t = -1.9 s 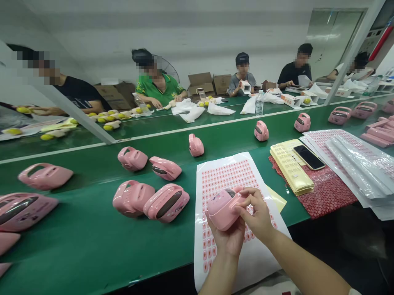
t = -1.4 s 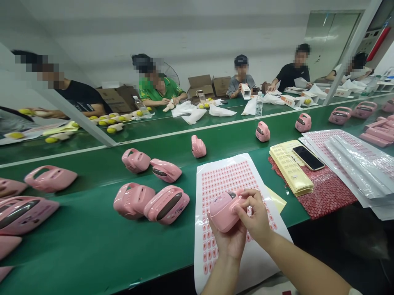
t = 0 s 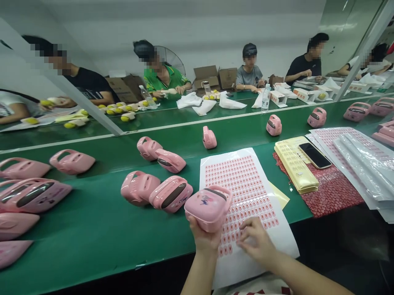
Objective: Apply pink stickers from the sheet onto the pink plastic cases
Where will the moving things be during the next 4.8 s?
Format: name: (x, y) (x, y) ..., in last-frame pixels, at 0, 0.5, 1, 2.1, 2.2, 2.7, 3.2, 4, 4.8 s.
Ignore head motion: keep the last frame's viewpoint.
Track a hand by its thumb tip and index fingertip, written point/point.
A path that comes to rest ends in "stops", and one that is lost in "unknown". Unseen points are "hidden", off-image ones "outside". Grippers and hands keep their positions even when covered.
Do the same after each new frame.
pink plastic case with handle: (208, 208) (241, 230) (240, 228) (236, 212) (240, 194) (239, 132) (246, 130) stops
pink plastic case with handle: (209, 138) (209, 138) (209, 138) (209, 138) (209, 138) (209, 138) (214, 129) (239, 184) (231, 183)
left hand: (190, 218)/(199, 197) (243, 251)/(236, 211) (242, 251)/(233, 211) unknown
right hand: (241, 235)/(242, 240) (241, 215)/(244, 216) (243, 213)/(246, 218) (250, 196)/(254, 201) (251, 183)/(257, 187) (238, 128)/(239, 130) (220, 135)/(222, 131) (283, 177)/(283, 172) (301, 175)/(302, 177)

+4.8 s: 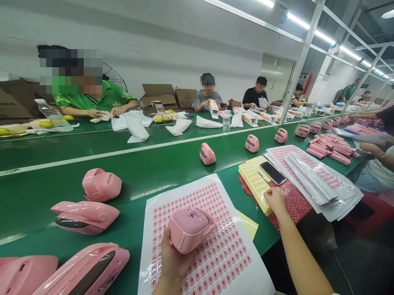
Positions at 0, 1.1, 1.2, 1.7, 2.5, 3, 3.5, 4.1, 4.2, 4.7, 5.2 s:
pink plastic case with handle: (191, 229) (209, 235) (210, 235) (182, 245) (164, 251) (173, 235) (169, 243) (186, 261) (189, 260) (191, 263) (188, 273)
left hand: (170, 225)/(184, 215) (202, 224)/(198, 214) (200, 223)/(198, 214) (153, 260)/(165, 235) (140, 260)/(162, 234) (148, 244)/(171, 221) (145, 253)/(168, 226) (171, 253)/(190, 231) (173, 254)/(193, 231) (176, 258)/(199, 229) (174, 266)/(187, 243)
right hand: (265, 193)/(266, 195) (218, 231)/(220, 233) (224, 227)/(226, 228) (268, 184)/(270, 186) outside outside outside (204, 240)/(211, 245) (203, 243)/(210, 250) (209, 246)/(209, 252) (220, 232)/(219, 222)

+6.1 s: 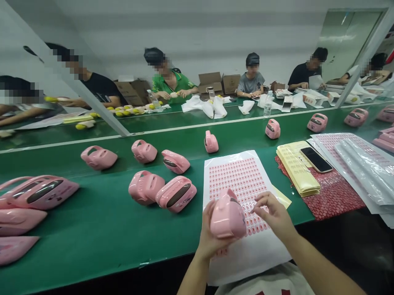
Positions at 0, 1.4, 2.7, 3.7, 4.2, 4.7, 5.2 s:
pink plastic case with handle: (227, 217) (239, 227) (231, 216) (229, 211) (229, 208) (255, 170) (250, 135)
right hand: (251, 212)/(251, 216) (252, 199)/(248, 190) (246, 218)/(239, 215) (242, 206)/(248, 210) (240, 201)/(242, 190) (263, 159)/(268, 165) (253, 133)/(255, 132)

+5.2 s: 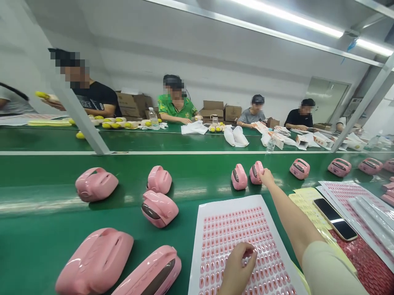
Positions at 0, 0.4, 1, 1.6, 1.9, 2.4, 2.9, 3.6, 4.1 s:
pink plastic case with handle: (257, 173) (266, 174) stops
pink plastic case with handle: (239, 177) (241, 178) (246, 257) (239, 247) (247, 253) (268, 290) outside outside outside
left hand: (256, 253)/(256, 254) (255, 249)/(254, 247) (228, 272)/(239, 246) (224, 239)/(230, 226) (230, 237)/(238, 224) (247, 264)/(249, 246) (244, 276)/(247, 256) (253, 278)/(249, 257) (260, 283)/(246, 256)
right hand: (260, 172)/(262, 171) (241, 178)/(242, 176) (269, 247)/(268, 250) (326, 231)/(326, 235) (325, 234)/(327, 236) (327, 231)/(328, 235) (327, 232)/(325, 235) (324, 237)/(324, 243) outside

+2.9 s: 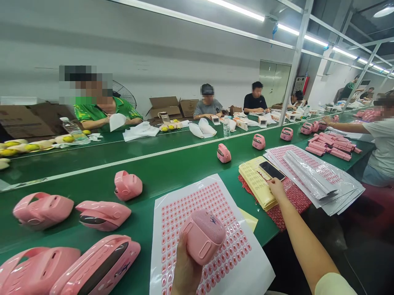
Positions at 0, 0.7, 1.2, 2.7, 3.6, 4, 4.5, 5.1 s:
pink plastic case with handle: (203, 236) (207, 234) (207, 232) (205, 231) (167, 264) (163, 265) (167, 262) (187, 263)
left hand: (185, 228)/(197, 218) (192, 226)/(199, 218) (197, 226)/(196, 218) (197, 229)/(191, 224) (137, 280)/(148, 254) (130, 284)/(158, 249) (136, 281)/(158, 251) (173, 266)/(187, 241)
right hand: (268, 183)/(267, 186) (255, 185)/(257, 189) (214, 227)/(219, 229) (217, 227)/(218, 227) (266, 183)/(265, 184) outside outside (198, 258)/(204, 262)

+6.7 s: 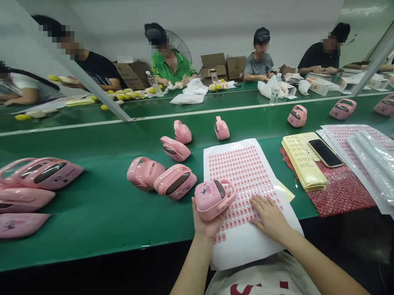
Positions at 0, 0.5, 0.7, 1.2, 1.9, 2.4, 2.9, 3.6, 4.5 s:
pink plastic case with handle: (214, 198) (209, 199) (216, 208) (243, 227) (242, 228) (246, 226) (255, 175) (256, 121) (261, 121)
pink plastic case with handle: (222, 129) (222, 129) (222, 129) (222, 129) (222, 129) (222, 129) (222, 129) (222, 129) (237, 175)
left hand: (197, 198)/(213, 188) (191, 202)/(207, 192) (201, 220)/(203, 191) (246, 248)/(232, 207) (245, 249)/(230, 209) (247, 243)/(237, 214) (244, 186)/(242, 170) (244, 177)/(247, 180) (219, 175)/(231, 168)
right hand: (250, 218)/(247, 202) (223, 237)/(223, 242) (240, 216)/(242, 219) (244, 217)/(245, 219) (248, 226)/(240, 216) (246, 212)/(245, 188) (263, 161)/(270, 167) (248, 120)/(252, 118) (267, 168)/(267, 163)

